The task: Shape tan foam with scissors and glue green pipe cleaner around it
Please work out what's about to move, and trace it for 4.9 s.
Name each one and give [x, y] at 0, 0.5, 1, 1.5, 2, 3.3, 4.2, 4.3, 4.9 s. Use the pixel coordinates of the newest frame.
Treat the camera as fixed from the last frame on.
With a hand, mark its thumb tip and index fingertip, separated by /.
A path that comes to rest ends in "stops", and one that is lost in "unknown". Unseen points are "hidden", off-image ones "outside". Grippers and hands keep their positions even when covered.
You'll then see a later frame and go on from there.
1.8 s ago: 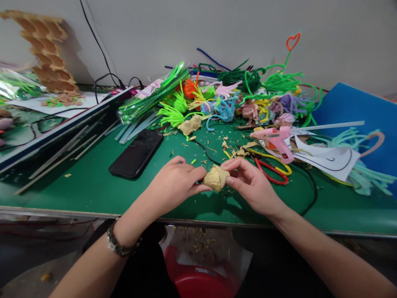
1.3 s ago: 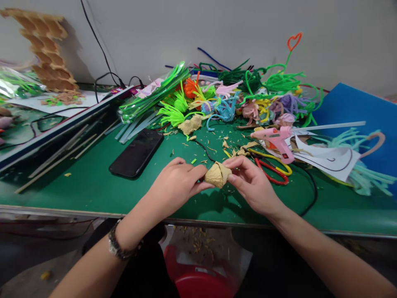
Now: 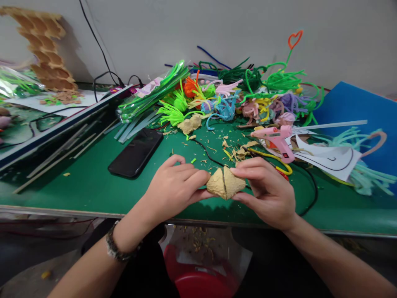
left hand: [223, 194]/[202, 184] [220, 196]/[204, 185] [218, 196]/[203, 186] [210, 182]/[203, 181] [215, 180]/[210, 181] [215, 186]/[215, 176] [216, 195]/[216, 181] [217, 195]/[217, 183] [218, 195]/[217, 183]
right hand: [230, 196]/[229, 174] [229, 199]/[226, 177] [230, 200]/[226, 180] [226, 193]/[218, 184] [233, 194]/[222, 203] [228, 186]/[225, 169] [234, 182]/[228, 175] [235, 182]/[229, 175] [237, 182]/[233, 174]

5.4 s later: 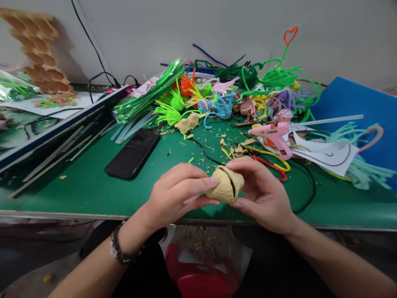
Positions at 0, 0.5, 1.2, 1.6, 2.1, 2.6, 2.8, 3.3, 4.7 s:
tan foam piece: [226, 185] [231, 192] [234, 197] [232, 195] [230, 189] [222, 177] [221, 175] [210, 160] [224, 179]
left hand: [220, 200]/[218, 186] [224, 207]/[224, 194] [221, 210]/[222, 199] [221, 207]/[222, 195] [225, 205]/[223, 190] [220, 193]/[215, 174] [221, 191]/[215, 173] [209, 161]/[201, 160] [218, 192]/[217, 176]
right hand: [230, 202]/[227, 169] [231, 210]/[228, 172] [234, 210]/[227, 179] [239, 207]/[225, 177] [238, 207]/[222, 172] [245, 187]/[232, 158] [238, 175]/[235, 166] [252, 160]/[251, 176] [232, 188]/[230, 174]

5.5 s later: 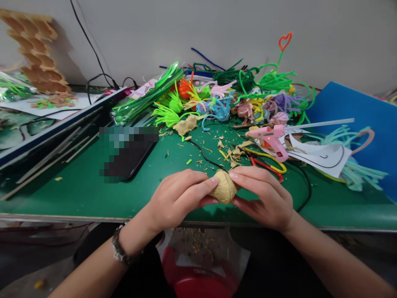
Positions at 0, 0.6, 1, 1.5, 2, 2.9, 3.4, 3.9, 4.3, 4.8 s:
tan foam piece: [224, 187] [222, 185] [216, 174] [214, 173] [213, 183] [215, 190] [203, 177] [191, 166] [190, 164] [195, 163]
scissors with red and yellow handles: [262, 160] [262, 160] [262, 160] [262, 160] [262, 160] [262, 160] [262, 160] [261, 162] [259, 149] [231, 169]
left hand: [216, 200]/[218, 185] [218, 198]/[219, 181] [215, 182]/[210, 170] [209, 172]/[201, 181] [219, 189]/[198, 190] [221, 194]/[221, 173] [213, 179]/[203, 170] [181, 144]/[197, 159] [179, 146]/[197, 157] [196, 161]/[189, 157]
right hand: [231, 198]/[227, 178] [229, 197]/[223, 177] [219, 186]/[218, 170] [218, 187]/[215, 165] [220, 200]/[207, 174] [228, 194]/[205, 189] [247, 159]/[246, 156] [263, 164]/[261, 165] [257, 158]/[258, 155] [220, 183]/[224, 176]

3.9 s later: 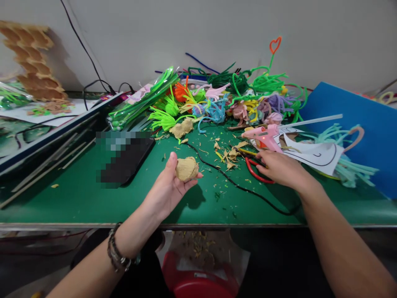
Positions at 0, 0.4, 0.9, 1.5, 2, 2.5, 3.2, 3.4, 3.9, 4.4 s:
tan foam piece: [187, 169] [186, 166] [190, 166] [187, 164] [187, 163] [186, 160] [189, 162] [194, 166] [191, 167] [196, 172]
scissors with red and yellow handles: [255, 162] [251, 150] [220, 171] [215, 179] [218, 181] [213, 179] [219, 179] [220, 179] [219, 181] [222, 182]
left hand: [177, 147]/[193, 162] [174, 150]/[192, 160] [190, 164]/[185, 160] [190, 164]/[182, 160] [195, 167]/[182, 160] [191, 164]/[191, 156] [194, 163]/[196, 157] [200, 170]/[200, 160] [201, 173]/[196, 162] [207, 184]/[203, 167]
right hand: [259, 164]/[258, 165] [252, 158]/[253, 156] [215, 184]/[220, 177] [207, 198]/[222, 186] [212, 192]/[229, 191] [211, 185]/[225, 191] [213, 214]/[218, 182] [214, 214]/[217, 182] [213, 203]/[227, 191] [214, 221]/[219, 181]

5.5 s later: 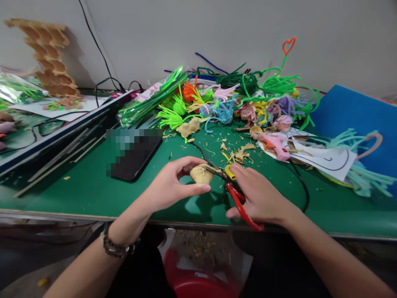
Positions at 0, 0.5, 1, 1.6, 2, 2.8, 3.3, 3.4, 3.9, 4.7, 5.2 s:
tan foam piece: [202, 174] [202, 171] [200, 173] [200, 174] [202, 172] [199, 168] [209, 187] [210, 188] [219, 181] [216, 179] [220, 182]
scissors with red and yellow handles: [230, 182] [230, 183] [229, 183] [228, 183] [229, 183] [244, 162] stops
left hand: [212, 189]/[208, 169] [213, 182]/[214, 169] [212, 184]/[213, 168] [210, 184]/[210, 171] [212, 183]/[213, 171] [208, 180]/[205, 160] [222, 190]/[208, 178] [223, 191]/[213, 176] [219, 193]/[219, 167] [222, 198]/[217, 158] [223, 195]/[224, 170]
right hand: [221, 224]/[227, 187] [224, 223]/[229, 191] [221, 208]/[232, 194] [216, 215]/[225, 190] [220, 211]/[227, 192] [232, 171]/[241, 167] [213, 212]/[211, 175] [212, 206]/[211, 179] [222, 188]/[221, 175] [219, 191]/[222, 175] [225, 193]/[223, 177]

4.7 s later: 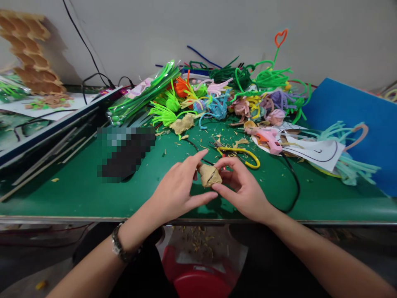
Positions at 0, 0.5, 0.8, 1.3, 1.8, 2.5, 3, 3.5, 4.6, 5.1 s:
tan foam piece: [210, 175] [213, 177] [213, 178] [214, 176] [226, 163] [214, 170] [199, 178] [205, 174] [215, 147] [219, 149]
left hand: [216, 193]/[210, 154] [216, 190]/[217, 165] [215, 189]/[219, 163] [210, 177]/[215, 157] [211, 182]/[211, 156] [213, 180]/[210, 154] [210, 182]/[204, 168] [213, 173]/[208, 172] [224, 153]/[220, 143] [181, 113]/[177, 107]
right hand: [212, 186]/[215, 170] [218, 188]/[216, 172] [218, 188]/[218, 172] [214, 191]/[212, 166] [233, 175]/[223, 158] [216, 185]/[211, 161] [222, 177]/[214, 166] [240, 162]/[237, 161] [253, 148]/[255, 143] [255, 153]/[253, 150]

